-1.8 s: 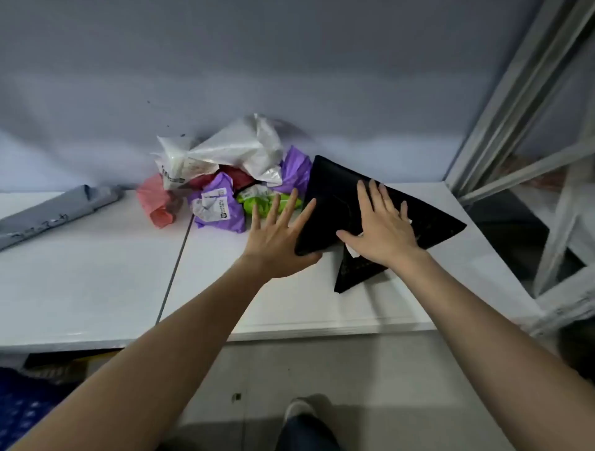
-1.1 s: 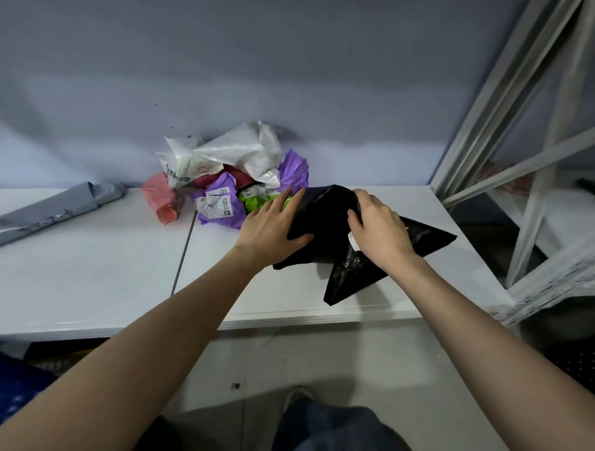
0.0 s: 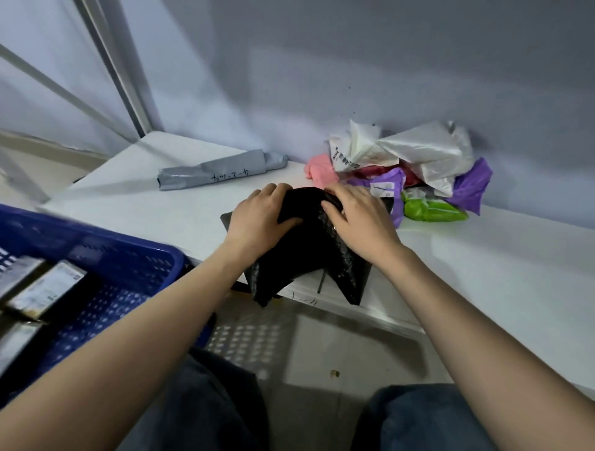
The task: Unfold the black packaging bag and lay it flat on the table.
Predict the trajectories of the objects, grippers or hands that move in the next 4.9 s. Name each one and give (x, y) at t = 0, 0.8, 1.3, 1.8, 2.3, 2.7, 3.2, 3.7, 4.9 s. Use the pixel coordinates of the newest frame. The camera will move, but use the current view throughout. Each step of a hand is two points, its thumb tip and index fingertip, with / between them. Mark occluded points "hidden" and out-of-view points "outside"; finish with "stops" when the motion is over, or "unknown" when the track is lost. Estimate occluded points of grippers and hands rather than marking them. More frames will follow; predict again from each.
black bubble mailer: (305, 238) (317, 255) (316, 250) (312, 256) (314, 257) (314, 258) (314, 258) (312, 265) (263, 208)
left hand: (301, 214)/(288, 188) (308, 269)/(300, 209) (300, 266)/(305, 214) (306, 239)/(301, 216) (309, 254)/(303, 230) (308, 255)/(303, 231) (307, 254)/(304, 225) (280, 328)/(304, 266) (255, 203)/(243, 167)
right hand: (324, 200)/(326, 186) (330, 255)/(343, 218) (331, 260)/(340, 224) (323, 246)/(333, 228) (323, 259)/(332, 239) (322, 261)/(332, 240) (319, 266)/(329, 244) (329, 330)/(321, 279) (299, 201)/(327, 160)

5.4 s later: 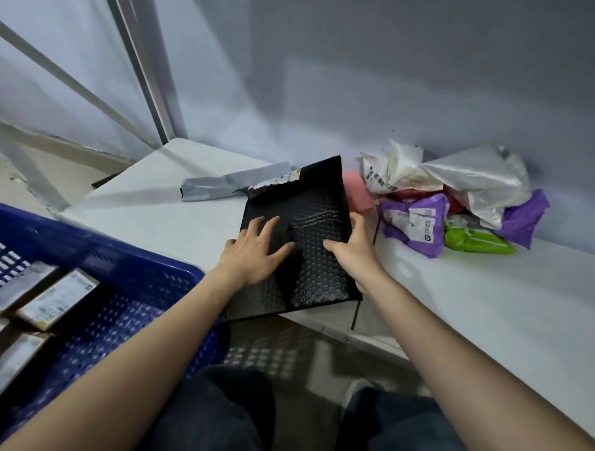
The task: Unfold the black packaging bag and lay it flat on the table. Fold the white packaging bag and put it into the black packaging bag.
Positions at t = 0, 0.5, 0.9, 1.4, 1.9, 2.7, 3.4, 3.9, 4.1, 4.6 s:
black bubble mailer: (297, 242) (301, 220) (273, 255) (286, 263) (279, 245) (278, 233) (264, 227) stops
left hand: (292, 243)/(277, 213) (277, 150)/(314, 178) (226, 240)/(217, 215) (276, 252)/(267, 223) (275, 246)/(262, 223) (281, 224)/(272, 195) (404, 220)/(398, 179) (460, 198)/(476, 164) (469, 192)/(482, 174) (510, 167)/(500, 158)
right hand: (325, 240)/(341, 214) (299, 163)/(282, 168) (287, 254)/(282, 231) (290, 265)/(293, 234) (280, 254)/(288, 229) (292, 230)/(297, 204) (415, 220)/(427, 187) (453, 226)/(465, 194) (475, 218)/(484, 198) (545, 204)/(560, 175)

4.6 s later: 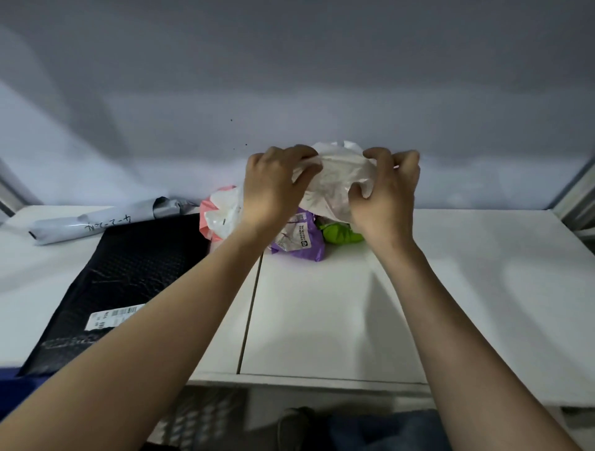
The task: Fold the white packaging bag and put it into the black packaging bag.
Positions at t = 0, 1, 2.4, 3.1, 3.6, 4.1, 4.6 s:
white padded mailer: (333, 181) (242, 270) (265, 275) (275, 293) (280, 299) (275, 307) (275, 312)
left hand: (319, 161)/(313, 153) (198, 228)/(190, 259) (206, 244)/(192, 253) (234, 290)/(227, 292) (260, 303)/(249, 276) (262, 305)/(256, 275) (263, 306)/(257, 277)
right hand: (364, 188)/(367, 157) (247, 244)/(251, 243) (290, 236)/(301, 222) (295, 271)/(317, 258) (290, 287)/(297, 259) (265, 303)/(273, 273) (268, 306)/(274, 275)

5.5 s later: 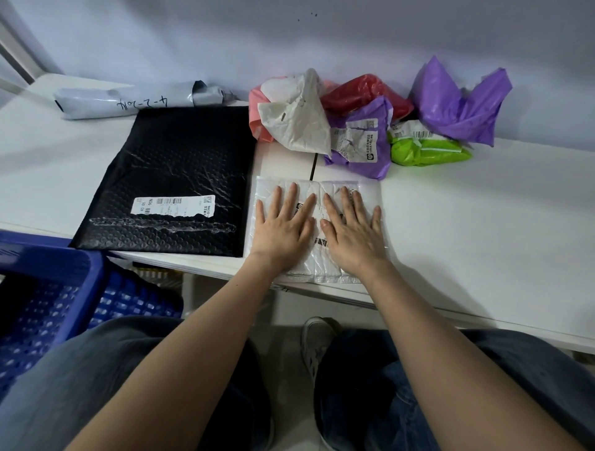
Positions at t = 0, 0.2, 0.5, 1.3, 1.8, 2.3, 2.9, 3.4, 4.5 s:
white padded mailer: (318, 230) (318, 230) (319, 230) (319, 229) (307, 216) (152, 68) (121, 118) (156, 166) (155, 176)
left hand: (311, 218)/(312, 190) (316, 220)/(313, 192) (316, 219)/(313, 191) (276, 211)/(256, 183) (287, 173)/(280, 167) outside/(177, 59) (94, 147)/(80, 125) (121, 183)/(103, 173) (222, 145)/(201, 113)
right hand: (324, 218)/(327, 191) (323, 219)/(327, 192) (324, 219)/(327, 191) (367, 221)/(382, 197) (352, 189)/(368, 152) (240, 103)/(193, 70) (195, 173)/(146, 150) (171, 205)/(179, 181) (246, 157)/(246, 136)

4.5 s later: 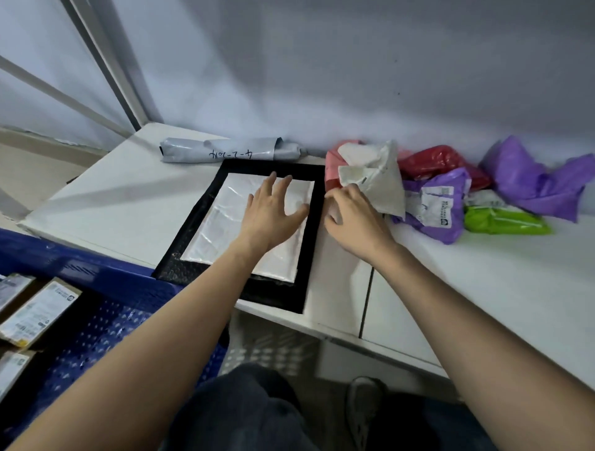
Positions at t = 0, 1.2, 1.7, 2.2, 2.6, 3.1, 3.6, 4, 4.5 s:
off-white padded mailer: (374, 175) (388, 166) (382, 218) (382, 223) (384, 215) (399, 200) (397, 218) (368, 272) (371, 270)
left hand: (306, 203)/(289, 173) (358, 159)/(368, 172) (355, 194)/(361, 192) (359, 182)/(357, 192) (314, 175)/(317, 184) (344, 178)/(341, 206) (342, 186)/(331, 215) (334, 235)/(316, 217) (366, 252)/(364, 225)
right hand: (328, 215)/(327, 196) (431, 198)/(440, 174) (446, 204)/(428, 204) (436, 204)/(433, 212) (467, 209)/(465, 213) (482, 197)/(475, 193) (470, 205)/(470, 194) (448, 257)/(452, 242) (381, 257)/(386, 232)

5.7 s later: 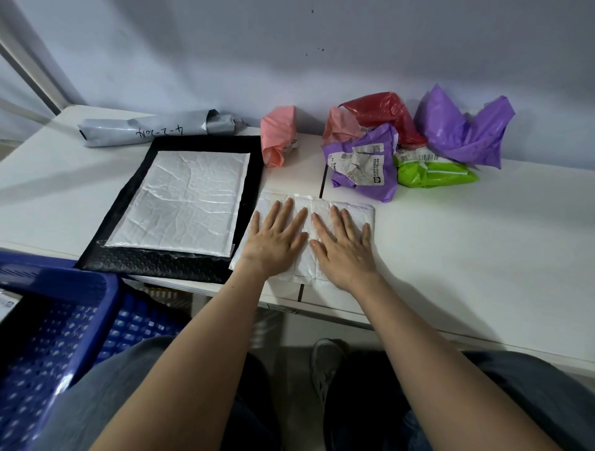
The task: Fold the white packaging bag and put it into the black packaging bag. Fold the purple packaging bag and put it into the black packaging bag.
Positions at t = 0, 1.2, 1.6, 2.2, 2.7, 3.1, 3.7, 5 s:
off-white padded mailer: (307, 240) (316, 236) (281, 183) (174, 187) (177, 202) (187, 204) stops
left hand: (304, 233)/(304, 205) (264, 194)/(269, 180) (235, 155)/(210, 111) (138, 191)/(136, 172) (164, 191)/(151, 165) (196, 201)/(192, 175) (196, 201)/(190, 174) (343, 188)/(335, 156)
right hand: (314, 238)/(315, 211) (343, 215)/(353, 206) (326, 178)/(325, 142) (216, 195)/(226, 166) (202, 204)/(212, 167) (195, 210)/(205, 182) (197, 211)/(205, 182) (363, 192)/(386, 148)

